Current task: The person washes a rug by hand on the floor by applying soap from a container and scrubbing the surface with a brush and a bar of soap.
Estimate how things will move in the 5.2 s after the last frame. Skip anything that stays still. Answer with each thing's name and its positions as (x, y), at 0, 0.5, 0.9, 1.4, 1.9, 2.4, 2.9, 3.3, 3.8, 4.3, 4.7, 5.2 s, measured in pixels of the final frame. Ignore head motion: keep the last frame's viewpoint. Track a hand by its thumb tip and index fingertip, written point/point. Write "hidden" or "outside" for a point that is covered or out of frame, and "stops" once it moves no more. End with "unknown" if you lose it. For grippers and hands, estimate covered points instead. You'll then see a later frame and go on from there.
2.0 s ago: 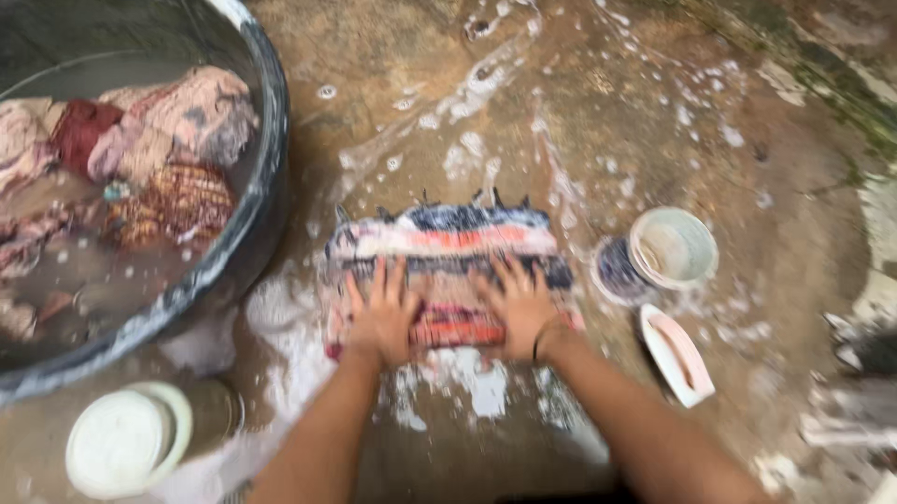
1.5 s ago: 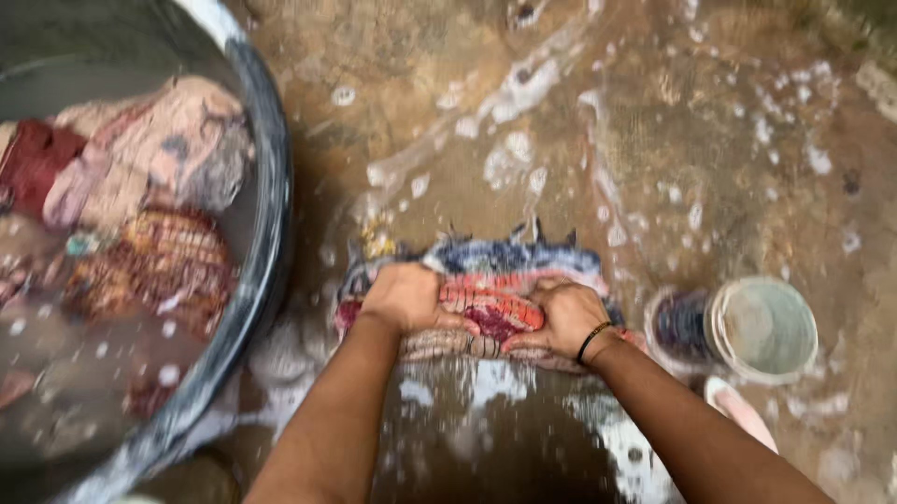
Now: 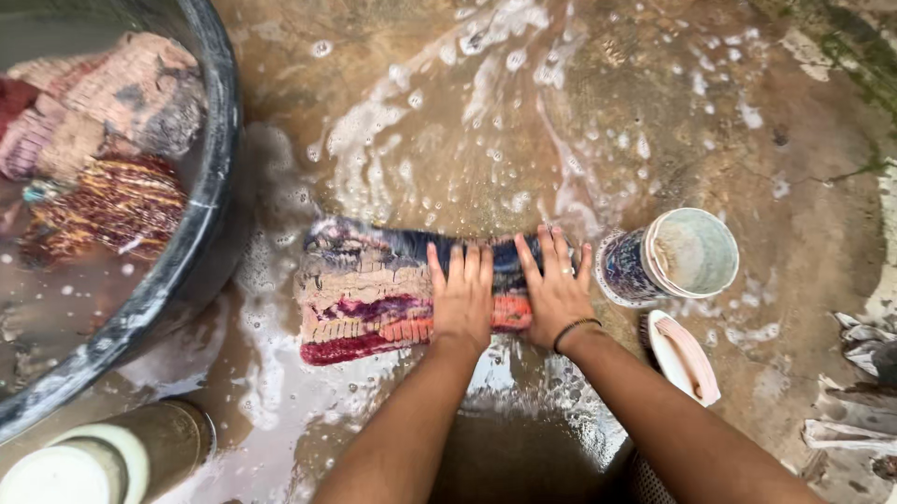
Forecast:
striped multicolored rag rug: (421, 294) (421, 276) (425, 271) (451, 284) (449, 301) (454, 302) (458, 271) (454, 281) (456, 314) (459, 311) (458, 294) (461, 301)
left hand: (494, 311)/(484, 241) (498, 262)/(492, 226) (496, 220)/(483, 221) (447, 267)/(408, 221) (459, 361)/(423, 290) (456, 349)/(424, 294) (455, 298)/(417, 256) (419, 261)/(411, 255) (402, 339)/(385, 304) (403, 325)/(388, 305) (394, 293)/(388, 293) (398, 279)/(387, 284)
right hand: (511, 325)/(518, 239) (514, 272)/(505, 219) (523, 267)/(497, 221) (517, 292)/(510, 241) (432, 313)/(446, 262) (435, 311)/(450, 270) (430, 252)/(450, 251) (436, 285)/(457, 270) (409, 340)/(405, 297) (410, 323)/(412, 293) (408, 290)/(416, 286) (411, 301)/(418, 286)

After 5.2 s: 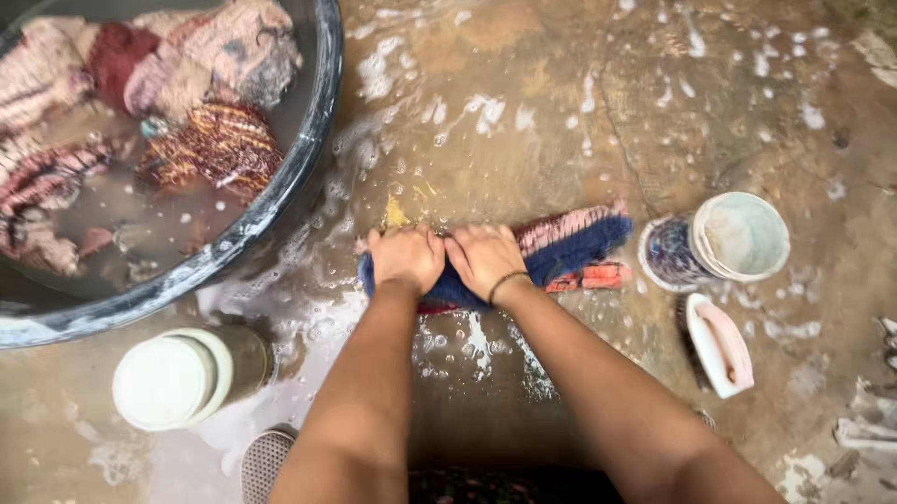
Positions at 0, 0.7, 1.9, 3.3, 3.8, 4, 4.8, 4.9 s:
striped multicolored rag rug: (493, 262) (483, 285) (493, 267) (500, 297) (493, 273) (504, 297) (512, 343) (510, 342)
left hand: (436, 236)/(423, 242) (571, 271)/(553, 246) (523, 224)/(513, 218) (447, 287)/(425, 285) (444, 240)/(418, 249) (449, 258)/(431, 257) (454, 331)/(429, 288) (431, 318)/(434, 257)
right hand: (448, 255)/(454, 243) (576, 272)/(585, 237) (582, 230)/(591, 231) (517, 260)/(528, 254) (530, 242)/(544, 252) (539, 284)/(551, 288) (544, 363)/(558, 330) (566, 329)/(568, 287)

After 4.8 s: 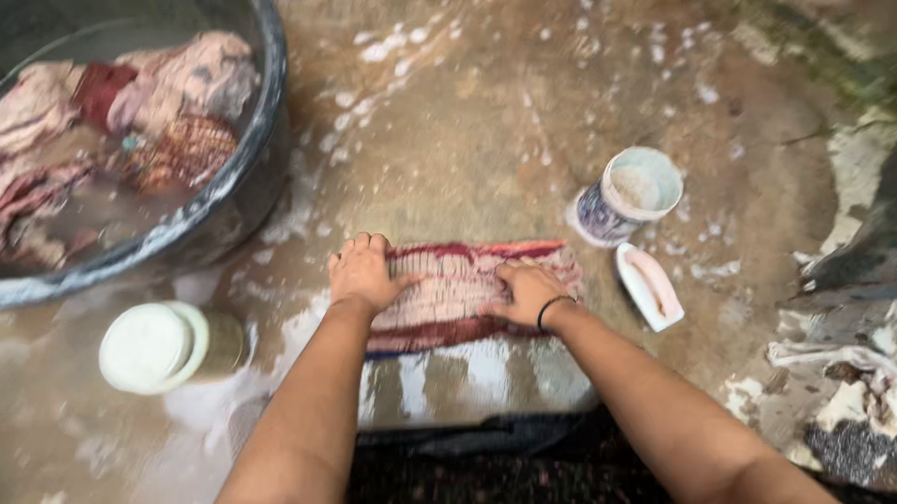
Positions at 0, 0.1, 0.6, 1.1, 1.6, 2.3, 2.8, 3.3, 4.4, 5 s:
striped multicolored rag rug: (460, 297) (458, 297) (453, 300) (436, 129) (437, 255) (447, 284) (444, 307) (438, 216) (461, 263) (424, 260)
left hand: (406, 286)/(385, 255) (387, 279)/(386, 229) (389, 283)/(393, 258) (353, 169)/(358, 136) (385, 287)/(385, 269) (425, 340)/(398, 341) (390, 297)/(346, 267) (390, 195)/(379, 192) (458, 277)/(451, 280) (399, 227)/(350, 202)
right hand: (490, 313)/(502, 287) (506, 282)/(506, 249) (520, 279)/(527, 264) (532, 174)/(539, 134) (514, 288)/(510, 273) (536, 344)/(531, 339) (520, 281)/(543, 258) (508, 144)/(509, 136) (525, 236)/(575, 202) (468, 210)/(484, 199)

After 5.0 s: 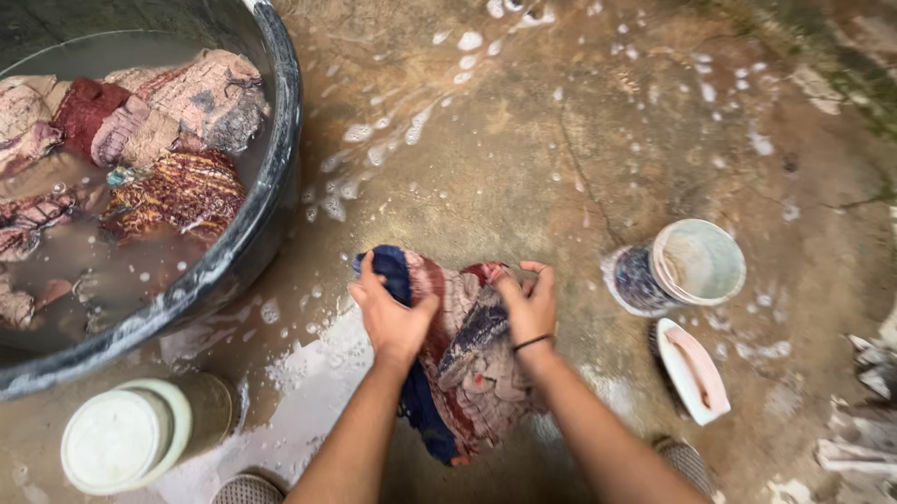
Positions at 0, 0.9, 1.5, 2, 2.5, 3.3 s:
striped multicolored rag rug: (455, 353) (456, 297) (466, 339) (483, 382) (516, 300) (509, 298)
jar with white lid: (143, 433) (143, 433) (143, 433) (143, 433) (143, 433) (72, 443)
left hand: (423, 297)/(369, 261) (439, 253)/(416, 260) (450, 260)/(422, 256) (439, 294)/(450, 286) (314, 358)/(301, 319) (144, 431)/(21, 414)
right hand: (504, 282)/(522, 267) (483, 248)/(487, 260) (481, 265)/(492, 250) (517, 322)/(540, 261) (522, 274)/(519, 244) (308, 324)/(255, 230)

